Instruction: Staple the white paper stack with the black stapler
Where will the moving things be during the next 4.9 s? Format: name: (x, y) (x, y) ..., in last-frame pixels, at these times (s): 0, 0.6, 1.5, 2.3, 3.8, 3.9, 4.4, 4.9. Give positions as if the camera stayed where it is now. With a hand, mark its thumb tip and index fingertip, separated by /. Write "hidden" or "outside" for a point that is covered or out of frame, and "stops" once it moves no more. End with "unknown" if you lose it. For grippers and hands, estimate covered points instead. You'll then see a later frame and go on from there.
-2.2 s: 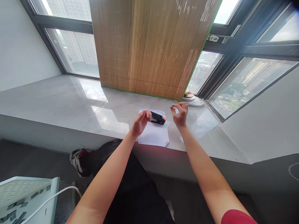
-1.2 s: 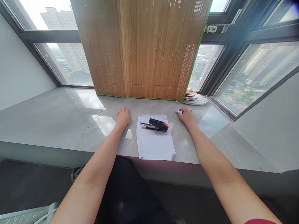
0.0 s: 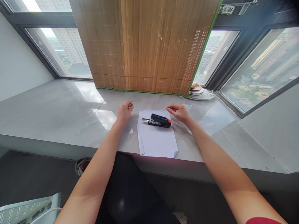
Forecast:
black stapler: (160, 121) (160, 121) (160, 121) (160, 121) (157, 123) (157, 122) (174, 109) (176, 110)
small strip of staples: (131, 107) (146, 117) hidden hidden hidden hidden hidden hidden
left hand: (133, 108)/(134, 107) (147, 117)/(148, 116) (147, 120)/(149, 114) (146, 120)/(147, 115) (153, 125)/(150, 117) (153, 123)/(149, 115) (159, 110)/(159, 108) (157, 117)/(159, 112)
right hand: (167, 109)/(166, 111) (162, 114)/(162, 117) (162, 115)/(163, 118) (163, 116)/(163, 118) (155, 127)/(154, 123) (156, 125)/(155, 121) (173, 109)/(173, 104) (175, 111)/(173, 106)

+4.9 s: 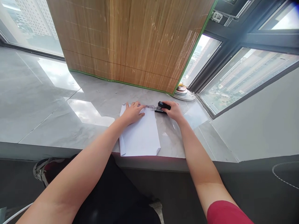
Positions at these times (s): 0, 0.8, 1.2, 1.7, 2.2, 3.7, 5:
left hand: (144, 114)/(146, 109) (145, 116)/(153, 115) stops
right hand: (161, 109)/(160, 104) (158, 107)/(152, 103) (159, 108)/(153, 103) (158, 108)/(153, 104) (158, 108)/(152, 104) (157, 109)/(151, 105) (160, 108)/(159, 100)

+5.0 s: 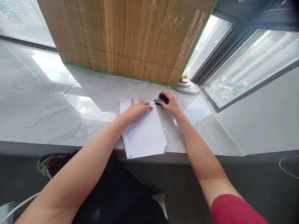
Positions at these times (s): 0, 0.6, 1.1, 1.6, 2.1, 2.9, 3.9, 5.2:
black stapler: (162, 100) (156, 96) (140, 109) (143, 110) (141, 109) (97, 107) stops
white paper stack: (143, 129) (142, 129) (142, 129) (142, 129) (141, 128) (169, 128) (169, 128) (146, 127)
left hand: (145, 109)/(152, 110) (132, 96)/(138, 93) (118, 93)/(122, 91) (114, 94)/(118, 92) (115, 95)/(119, 94) (118, 96)/(121, 95) (156, 117)/(158, 122) (179, 179)/(181, 183)
right hand: (161, 101)/(160, 92) (154, 100)/(159, 101) (139, 108)/(145, 109) (176, 95)/(179, 101) (144, 111)/(147, 114) (186, 103)/(184, 106) (179, 109)/(179, 112) (147, 101)/(146, 95)

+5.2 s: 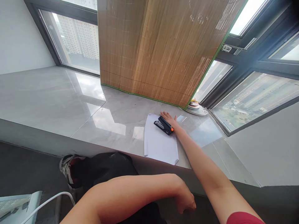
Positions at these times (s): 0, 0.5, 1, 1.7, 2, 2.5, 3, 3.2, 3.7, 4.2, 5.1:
black stapler: (164, 126) (164, 126) (164, 126) (164, 126) (164, 126) (164, 126) (164, 126) (164, 126) (164, 126) (155, 123) (157, 126)
white paper stack: (161, 139) (125, 134) (121, 133) (121, 133) (121, 133) (121, 133) (129, 136) (144, 139) (152, 141) (156, 143) (158, 145)
right hand: (162, 118)/(160, 113) (129, 111)/(130, 107) (148, 107)/(148, 115) (185, 131)/(191, 136) (184, 130)/(190, 135) (184, 131)/(190, 135) (183, 131)/(188, 135) (183, 131)/(188, 135) (183, 131)/(189, 135) (159, 131)/(161, 127) (161, 132)/(159, 126)

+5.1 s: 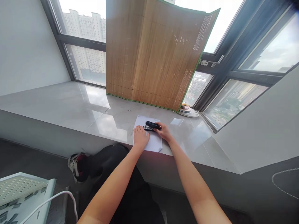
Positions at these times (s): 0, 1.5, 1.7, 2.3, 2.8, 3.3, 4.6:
black stapler: (152, 127) (151, 127) (152, 127) (153, 125) (146, 126) (150, 123) (151, 124)
left hand: (147, 134)/(143, 128) (131, 124)/(133, 122) (133, 124)/(134, 121) (130, 123)/(133, 119) (129, 122)/(134, 118) (131, 122)/(135, 119) (154, 126)/(150, 125)

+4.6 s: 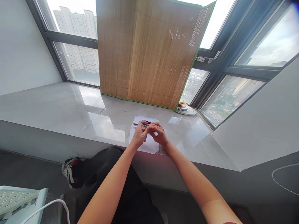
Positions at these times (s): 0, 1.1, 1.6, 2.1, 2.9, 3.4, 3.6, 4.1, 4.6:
black stapler: (146, 123) (146, 123) (146, 123) (146, 123) (148, 123) (149, 123) (149, 123) (144, 125) (159, 113)
left hand: (151, 127)/(147, 125) (140, 105)/(139, 108) (127, 113)/(127, 113) (135, 115)/(138, 115) (137, 125)/(139, 125) (135, 124)/(137, 124) (134, 125)/(137, 123) (140, 126)/(140, 122) (142, 114)/(142, 115)
right hand: (148, 131)/(145, 129) (168, 117)/(167, 117) (168, 118)/(168, 119) (152, 118)/(151, 119) (146, 126)/(144, 123) (146, 125)/(145, 124) (147, 126)/(145, 124) (140, 129)/(140, 129) (158, 114)/(158, 113)

